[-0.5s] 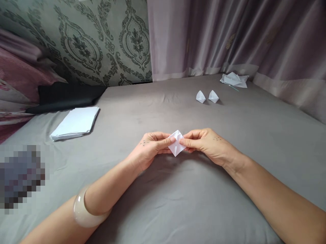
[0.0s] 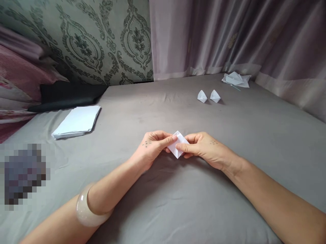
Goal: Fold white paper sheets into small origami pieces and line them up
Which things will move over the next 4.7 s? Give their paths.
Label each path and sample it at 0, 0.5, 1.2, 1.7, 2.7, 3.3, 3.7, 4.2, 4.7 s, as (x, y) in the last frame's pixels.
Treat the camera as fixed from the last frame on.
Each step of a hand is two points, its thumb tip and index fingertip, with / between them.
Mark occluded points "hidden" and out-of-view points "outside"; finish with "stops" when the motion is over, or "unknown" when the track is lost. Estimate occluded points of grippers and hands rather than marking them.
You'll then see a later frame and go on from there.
white origami paper boat: (178, 144) (179, 141) (172, 133) stops
left hand: (178, 136)/(177, 142) (179, 136)/(177, 142) (165, 131)/(169, 132) (161, 139)/(167, 140) (163, 133)/(166, 135) (163, 131)/(163, 134) (163, 130)/(163, 134) (163, 131)/(162, 133) (164, 141)/(170, 138)
right hand: (176, 145)/(174, 148) (177, 143)/(175, 146) (178, 132)/(176, 130) (181, 137)/(168, 132) (179, 133)/(173, 135) (178, 129)/(178, 133) (177, 129)/(179, 133) (179, 128)/(182, 132) (181, 135)/(169, 131)

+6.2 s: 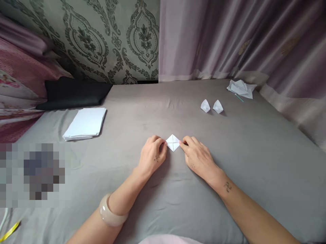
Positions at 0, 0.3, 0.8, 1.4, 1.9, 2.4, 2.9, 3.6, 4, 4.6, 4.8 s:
left hand: (165, 144)/(167, 144) (168, 144)/(166, 144) (171, 142)/(167, 141) (166, 146)/(169, 146) (165, 144)/(168, 147) (164, 146)/(166, 149) (164, 144)/(164, 145) (164, 143)/(163, 146) (164, 143)/(162, 145) (165, 145)/(173, 144) (162, 142)/(165, 140)
right hand: (187, 147)/(180, 146) (184, 147)/(179, 145) (177, 148)/(178, 151) (178, 147)/(175, 137) (181, 145)/(174, 144) (178, 147)/(175, 148) (177, 142)/(177, 147) (176, 142)/(178, 148) (176, 142)/(180, 146) (178, 145)/(171, 142) (172, 152)/(169, 144)

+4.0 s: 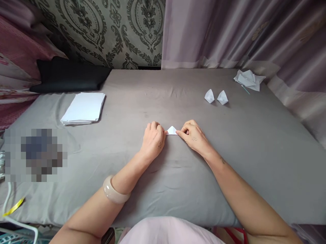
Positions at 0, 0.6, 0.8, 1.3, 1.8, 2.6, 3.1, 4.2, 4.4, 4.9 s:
white origami paper boat: (172, 131) (172, 130) (171, 131) (169, 131) (169, 131) (168, 131) (171, 130) (178, 127) (179, 127) (183, 129)
left hand: (165, 131)/(163, 134) (167, 134)/(174, 133) (164, 131)/(166, 129) (164, 133)/(165, 134) (163, 132)/(162, 133) (156, 133)/(162, 133) (167, 130)/(167, 131) (179, 129)/(175, 130) (180, 129)/(177, 131) (179, 129)/(179, 132)
right hand: (178, 131)/(182, 136) (181, 134)/(173, 131) (173, 140)/(170, 133) (170, 141)/(169, 131) (169, 145)/(169, 131) (166, 145)/(167, 132) (173, 137)/(168, 133) (184, 129)/(183, 130) (182, 130)/(183, 131) (184, 129)/(180, 132)

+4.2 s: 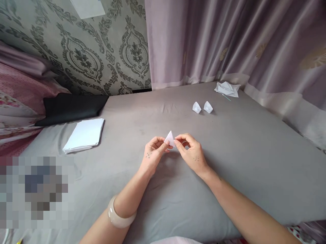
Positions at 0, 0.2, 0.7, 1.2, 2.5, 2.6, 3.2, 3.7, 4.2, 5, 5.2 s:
white origami paper boat: (170, 140) (171, 140) (175, 141) (174, 151) (171, 147) (171, 147) (173, 145) (169, 146) (169, 146) (172, 145) (172, 145)
left hand: (171, 142)/(168, 143) (172, 142)/(170, 143) (171, 141)/(172, 144) (173, 147)/(173, 151) (172, 143)/(172, 146) (172, 143)/(171, 146) (174, 142)/(174, 147) (169, 142)/(167, 142) (169, 150)/(174, 144) stops
right hand: (176, 141)/(175, 141) (175, 141)/(176, 143) (176, 141)/(173, 144) (177, 148)/(173, 151) (173, 144)/(171, 147) (173, 145)/(171, 149) (169, 147)/(171, 155) (173, 150)/(167, 146) (176, 147)/(170, 146) stops

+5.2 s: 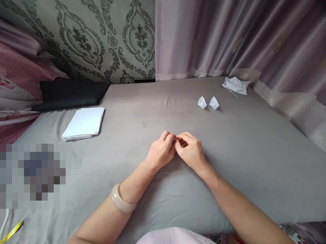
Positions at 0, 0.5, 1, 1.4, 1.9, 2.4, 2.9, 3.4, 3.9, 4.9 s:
white origami paper boat: (175, 140) (174, 140) (172, 140) (171, 144) (170, 145) (170, 145) (170, 146) (171, 143) (169, 141) (166, 140)
left hand: (172, 143)/(176, 138) (172, 146)/(175, 138) (171, 143)/(174, 137) (166, 144)/(171, 141) (167, 143)/(170, 143) (164, 144)/(169, 143) (163, 149)/(170, 146) (166, 146)/(169, 145) (166, 144)/(169, 146) (162, 140)/(166, 142)
right hand: (177, 140)/(174, 140) (178, 141)/(174, 140) (178, 140)/(174, 140) (179, 142)/(173, 139) (175, 149)/(173, 149) (177, 148)/(174, 148) (177, 149)/(173, 148) (178, 149)/(172, 147) (172, 143)/(171, 145) (168, 141)/(169, 144)

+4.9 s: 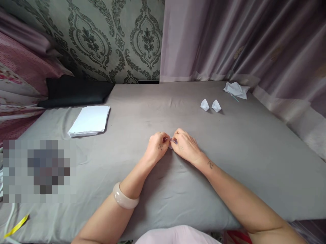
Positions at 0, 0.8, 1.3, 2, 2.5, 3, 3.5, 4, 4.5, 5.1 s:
white origami paper boat: (171, 140) (173, 134) (172, 139) (175, 143) (174, 139) (174, 140) (175, 138) (176, 139) (168, 137) (176, 126)
left hand: (167, 139)/(171, 141) (170, 137)/(172, 137) (175, 134)/(174, 137) (173, 138)/(172, 143) (175, 143)/(175, 143) (172, 143)/(172, 144) (172, 143)/(172, 144) (173, 142)/(172, 146) (165, 137)/(167, 132) (165, 128)/(162, 129)
right hand: (173, 140)/(173, 143) (175, 137)/(176, 142) (176, 138)/(174, 138) (176, 140)/(172, 142) (176, 138)/(172, 137) (175, 143)/(171, 137) (175, 140)/(172, 139) (176, 140)/(174, 144) (172, 142)/(171, 138) (183, 131)/(179, 131)

